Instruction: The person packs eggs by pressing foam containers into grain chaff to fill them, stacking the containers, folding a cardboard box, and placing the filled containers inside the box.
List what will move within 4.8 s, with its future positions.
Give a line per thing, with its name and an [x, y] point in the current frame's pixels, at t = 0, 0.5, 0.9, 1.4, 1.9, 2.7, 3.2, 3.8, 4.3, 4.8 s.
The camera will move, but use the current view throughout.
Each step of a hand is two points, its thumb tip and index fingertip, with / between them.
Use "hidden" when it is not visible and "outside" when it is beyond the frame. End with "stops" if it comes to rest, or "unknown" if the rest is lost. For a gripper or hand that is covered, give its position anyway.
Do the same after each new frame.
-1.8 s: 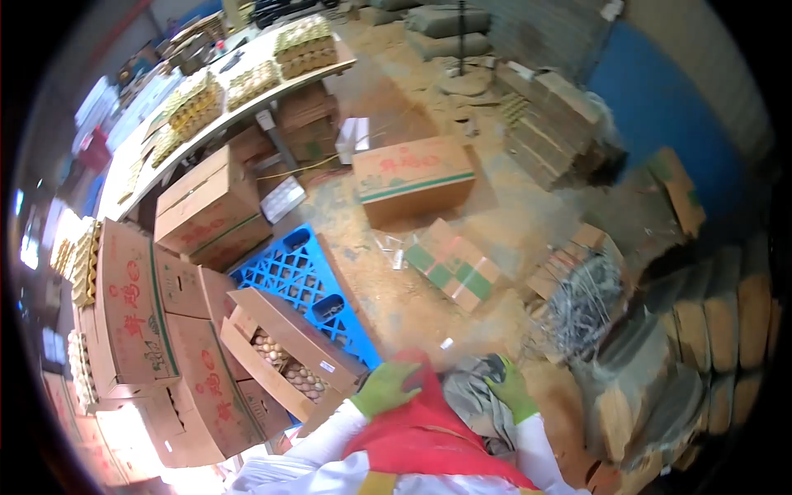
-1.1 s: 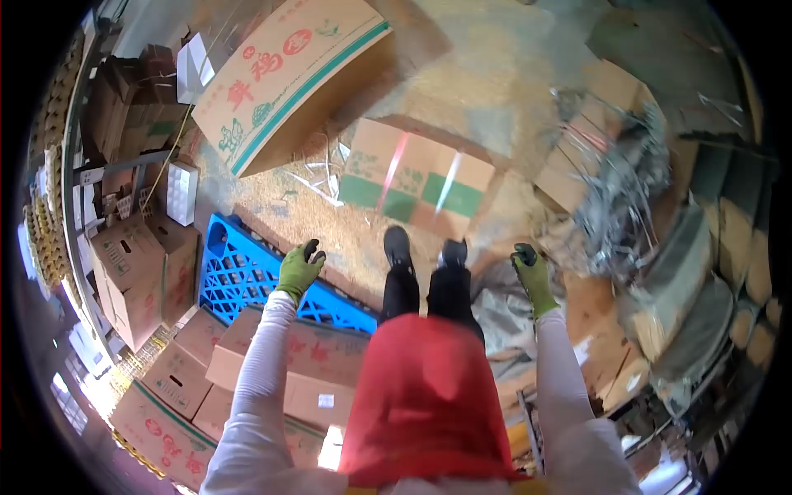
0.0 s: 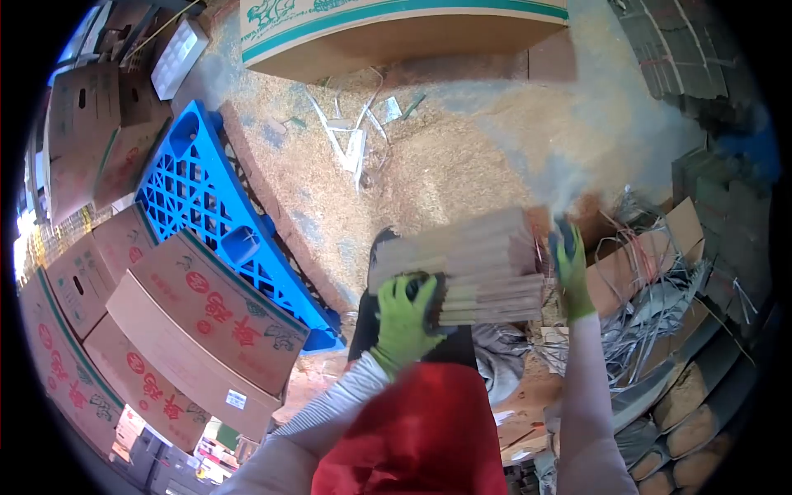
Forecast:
strapped bundle of flat cartons: [458, 266] [479, 340] [408, 448] outside outside [146, 429] stops
small cutting knife: hidden hidden hidden hidden hidden hidden hidden hidden [180, 459] [166, 433]
left hand: [448, 331]/[431, 275] [411, 356]/[421, 346] [365, 483]/[334, 446] outside outside outside/[250, 492] [250, 475]/[250, 471] [258, 447]/[260, 446] [182, 461]/[176, 456] [167, 434]/[162, 430]
right hand: [551, 248]/[552, 236] [532, 290]/[525, 274] [470, 430]/[462, 410] outside outside [201, 489]/[193, 487] [232, 486]/[229, 484] [231, 465]/[226, 459] [193, 466]/[193, 463] [164, 441]/[162, 436]

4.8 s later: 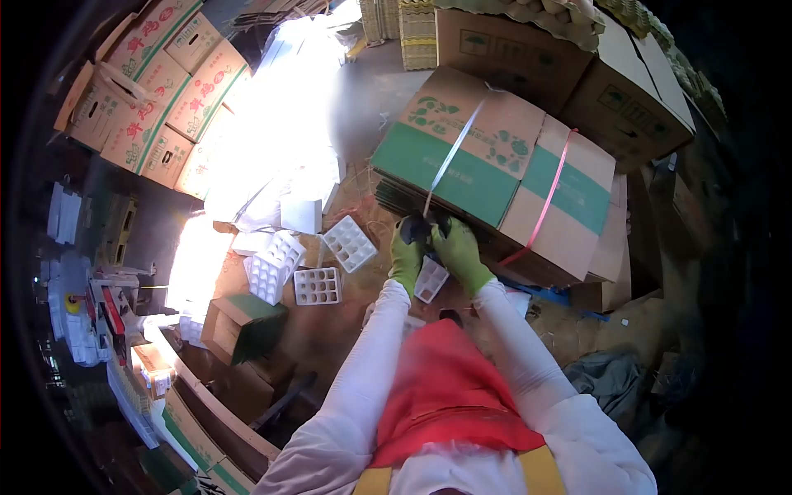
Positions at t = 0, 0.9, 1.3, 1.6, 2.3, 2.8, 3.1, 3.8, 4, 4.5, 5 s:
small cutting knife: [418, 228] [498, 272] [388, 301] [326, 402] hidden hidden hidden hidden hidden hidden hidden
green and brown cardboard box: [204, 452] [204, 452] [204, 452] [204, 452] [204, 452] [201, 459] [170, 475] [180, 482] [166, 480] [181, 482] [195, 476]
left hand: [425, 231]/[418, 215] [499, 275]/[496, 260] [424, 339]/[421, 322] [333, 405]/[334, 397] [274, 418]/[270, 417] [235, 486]/outside outside [161, 492]/outside outside [178, 493]/[177, 494] outside
right hand: [435, 229]/[441, 219] [505, 289]/[499, 286] [394, 315]/[391, 317] [336, 386]/[334, 383] [263, 385]/[260, 380] [154, 397]/[151, 393] [119, 442]/[114, 448] [159, 491]/outside outside [137, 458]/[148, 475] [163, 487]/[159, 493]

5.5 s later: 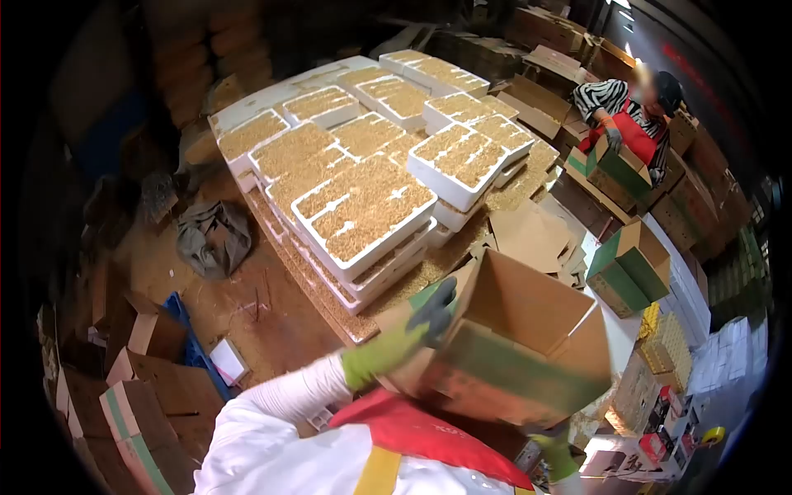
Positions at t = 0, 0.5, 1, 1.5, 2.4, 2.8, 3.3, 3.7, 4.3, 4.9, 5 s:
green and brown cardboard box: [520, 340] [492, 361] [494, 369] [484, 389] [499, 371] [499, 371] [499, 371] [499, 371] [486, 366] [603, 363] [603, 366]
chaff-filled white foam tray: [365, 208] [365, 208] [367, 219] [518, 357] [491, 368] [513, 380] [513, 380] hidden hidden hidden hidden
brown cardboard divider sheet: [532, 238] [532, 238] [532, 238] [532, 238] [536, 242] [558, 238] [565, 262] [500, 361] [480, 365] [604, 373] [606, 374]
small printed packet: hidden hidden hidden hidden hidden [568, 461] [611, 418] hidden hidden hidden hidden
left hand: [454, 351]/[456, 294] [449, 345]/[443, 322] [451, 344]/[444, 304] [436, 339]/[438, 308] [508, 256]/[524, 251] [546, 252]/[565, 247] [523, 267]/[559, 264] [499, 422]/[510, 417] [447, 360]/[443, 332] [581, 355]/[576, 344] [574, 360]/[578, 349]
right hand: [545, 413]/[562, 389] [431, 190]/[436, 180] [415, 211]/[425, 207] [579, 397]/[591, 374] [516, 397]/[522, 393] [569, 456]/[575, 459] [602, 436]/[612, 422] [600, 419]/[603, 409] [499, 390]/[534, 374] [620, 385]/[628, 375] [625, 396]/[630, 388]

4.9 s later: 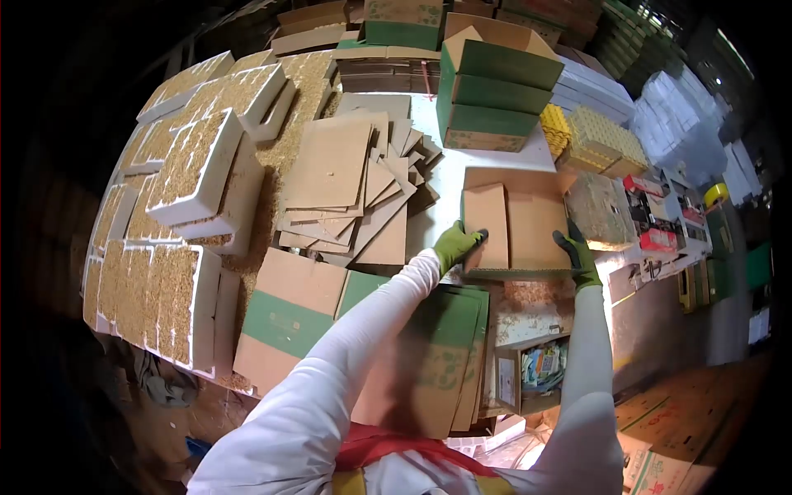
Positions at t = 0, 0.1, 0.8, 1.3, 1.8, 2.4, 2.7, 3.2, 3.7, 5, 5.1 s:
green and brown cardboard box: [517, 225] [520, 227] [507, 240] stops
green and brown cardboard box: [365, 340] [365, 340] [353, 343] [333, 372] [295, 324] [311, 373] [306, 377] [329, 358] [344, 370] [326, 391] [339, 417]
chaff-filled white foam tray: [161, 301] [161, 301] [161, 301] [161, 301] [161, 301] [161, 301] [161, 301] [161, 301] [161, 301] [127, 336] [157, 361]
left hand: [482, 233]/[470, 223] [472, 251]/[469, 232] [278, 373]/[270, 355] [273, 452]/[256, 411] [273, 386]/[227, 352] [297, 410]/[296, 378] [248, 392]/[255, 350] [255, 380]/[221, 339] [257, 414]/[234, 371] [258, 401]/[239, 370] [259, 408]/[243, 384]
right hand: [561, 234]/[565, 214] [581, 236]/[580, 221] [460, 369]/[481, 331] [482, 370]/[488, 330] [333, 267]/[331, 224] [294, 364]/[233, 287] [367, 437]/[337, 381] [378, 300]/[389, 240] [439, 370]/[427, 337] [137, 327]/[163, 263] [201, 368]/[225, 286]

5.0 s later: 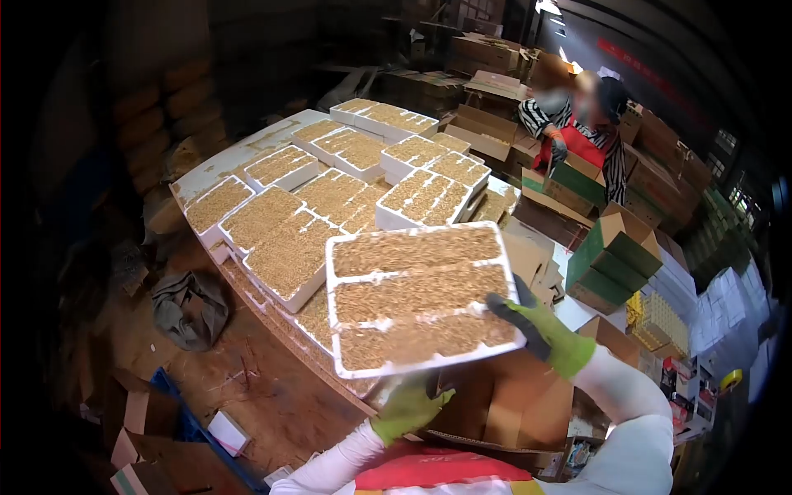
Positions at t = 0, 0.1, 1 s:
green and brown cardboard box: [507, 402] [505, 422] [484, 416]
chaff-filled white foam tray: [421, 298] [472, 331] [510, 394]
left hand: [451, 396]/[443, 370] [441, 403]/[443, 380] [435, 385]/[430, 357]
right hand: [490, 304]/[492, 276] [547, 342]/[544, 313] [556, 418]/[564, 398]

